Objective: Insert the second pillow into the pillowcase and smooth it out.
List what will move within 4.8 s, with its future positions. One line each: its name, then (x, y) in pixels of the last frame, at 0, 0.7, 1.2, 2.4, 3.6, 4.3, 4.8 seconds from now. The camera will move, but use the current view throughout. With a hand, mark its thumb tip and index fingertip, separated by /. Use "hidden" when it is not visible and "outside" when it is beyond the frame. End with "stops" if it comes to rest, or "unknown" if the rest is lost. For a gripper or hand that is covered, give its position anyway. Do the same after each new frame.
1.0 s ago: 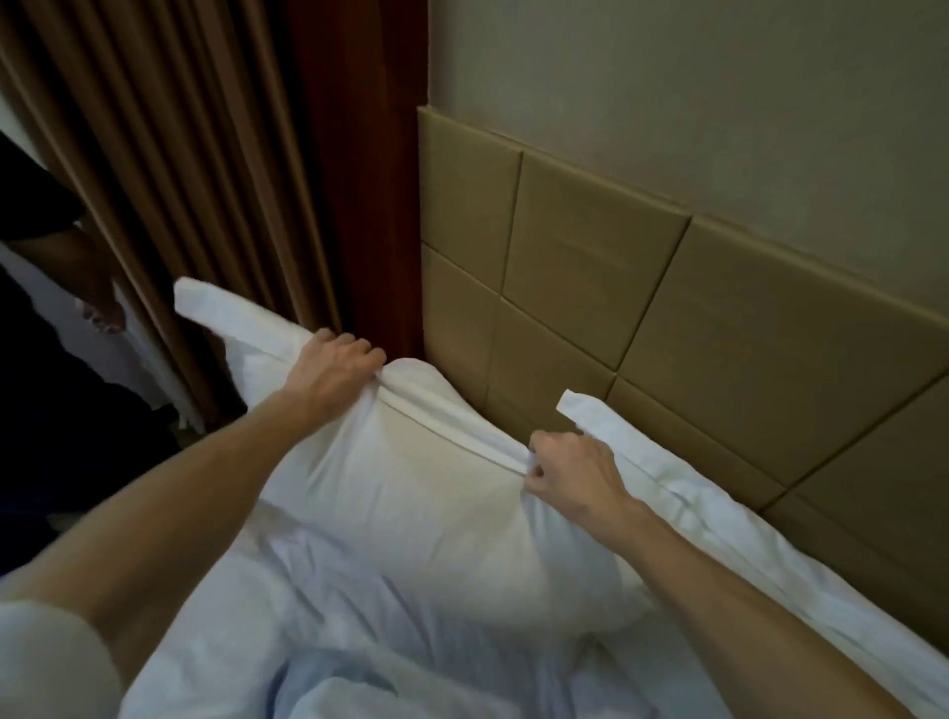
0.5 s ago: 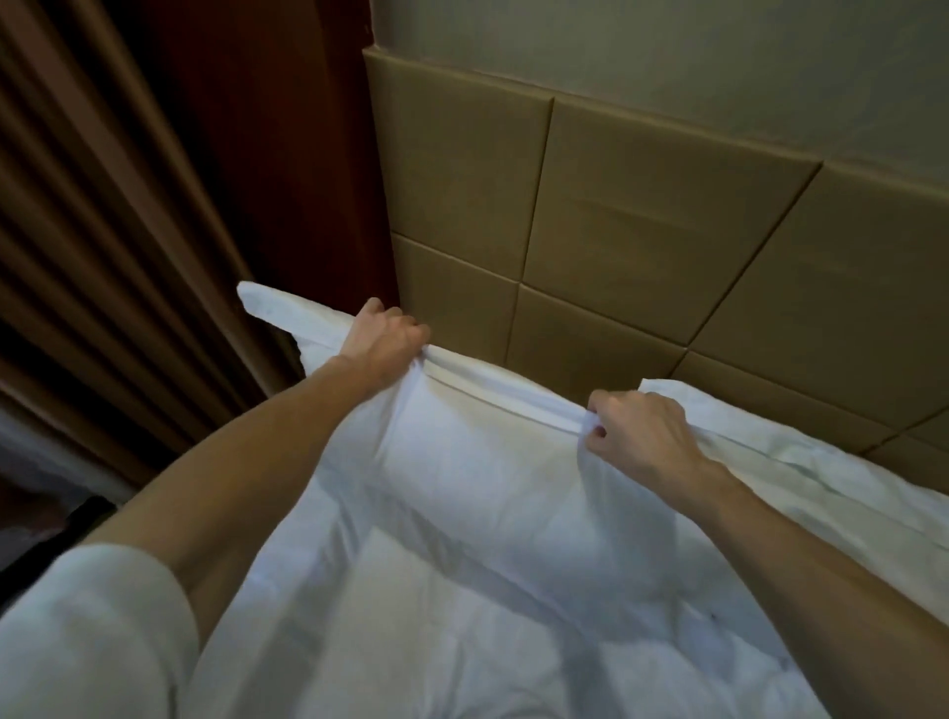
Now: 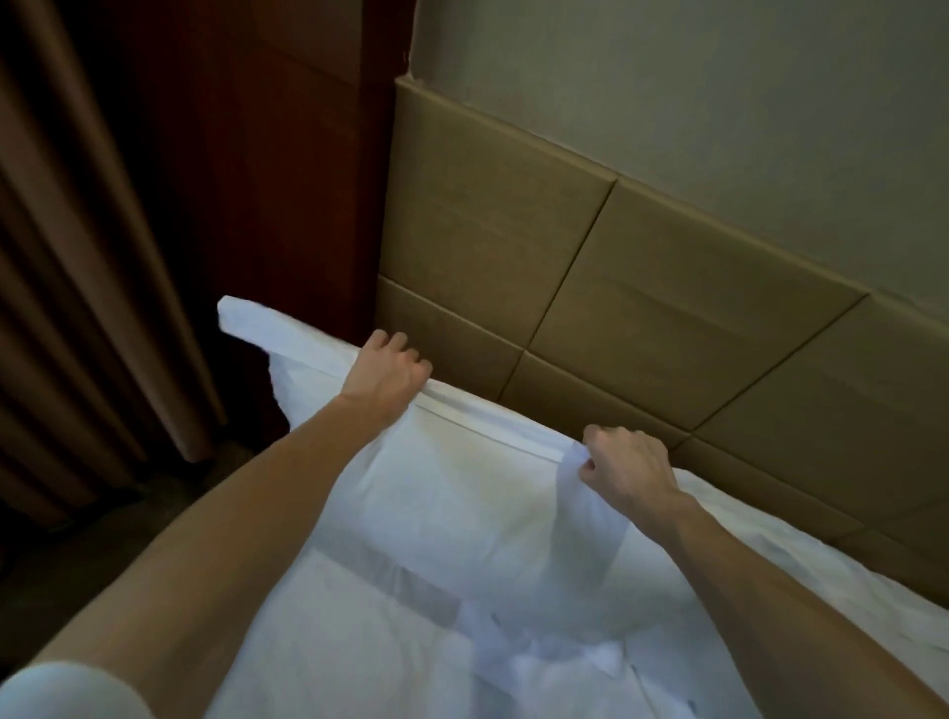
white pillow in pillowcase: (467, 504) (467, 495) (475, 481) (498, 464) (493, 462) (460, 486) (463, 432)
left hand: (401, 389)/(414, 370) (446, 506)/(399, 510) (465, 483)/(425, 530) (543, 481)/(497, 528) (463, 463)/(422, 488) (431, 463)/(394, 505) (472, 431)/(432, 458)
right hand: (586, 454)/(588, 455) (547, 433)/(551, 440) (515, 427)/(530, 429) (606, 452)/(614, 445) (519, 402)/(526, 403) (458, 409)/(465, 413) (488, 358)/(495, 363)

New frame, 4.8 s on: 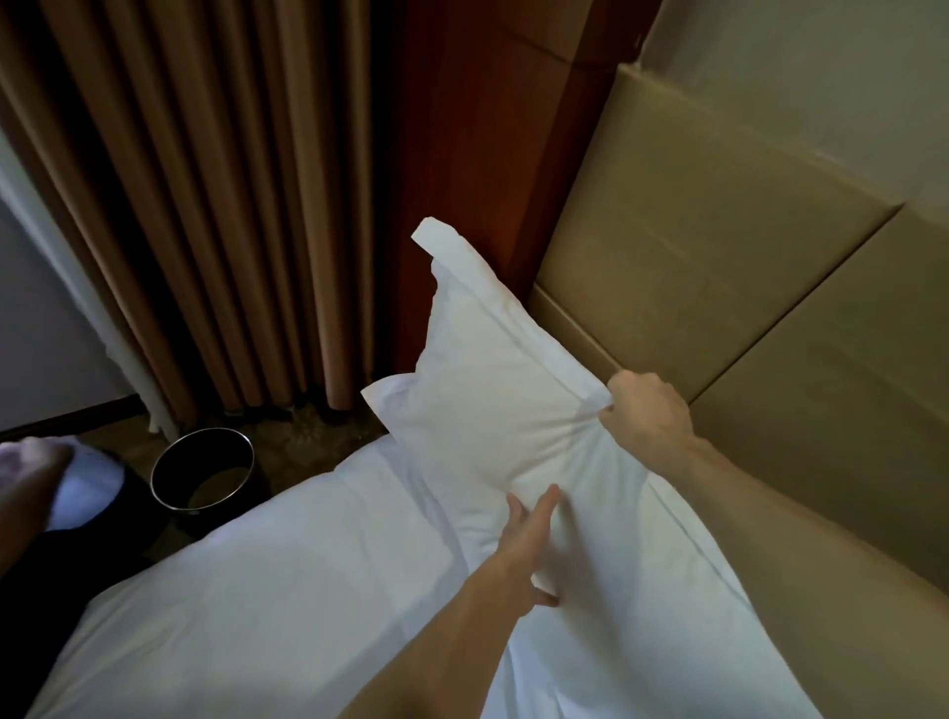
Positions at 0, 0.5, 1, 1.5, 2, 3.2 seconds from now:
white pillow in pillowcase: (552, 477) (558, 508) (567, 508) (611, 515) (597, 521) (663, 604)
left hand: (562, 481)/(509, 493) (563, 528)/(514, 498) (618, 560)/(538, 535) (688, 575)/(584, 550) (687, 616)/(585, 574) (594, 689)/(566, 617)
right hand: (617, 404)/(622, 412) (637, 479)/(670, 498) (710, 587)/(741, 581) (832, 585)/(830, 585) (848, 649)/(834, 641) outside/(798, 703)

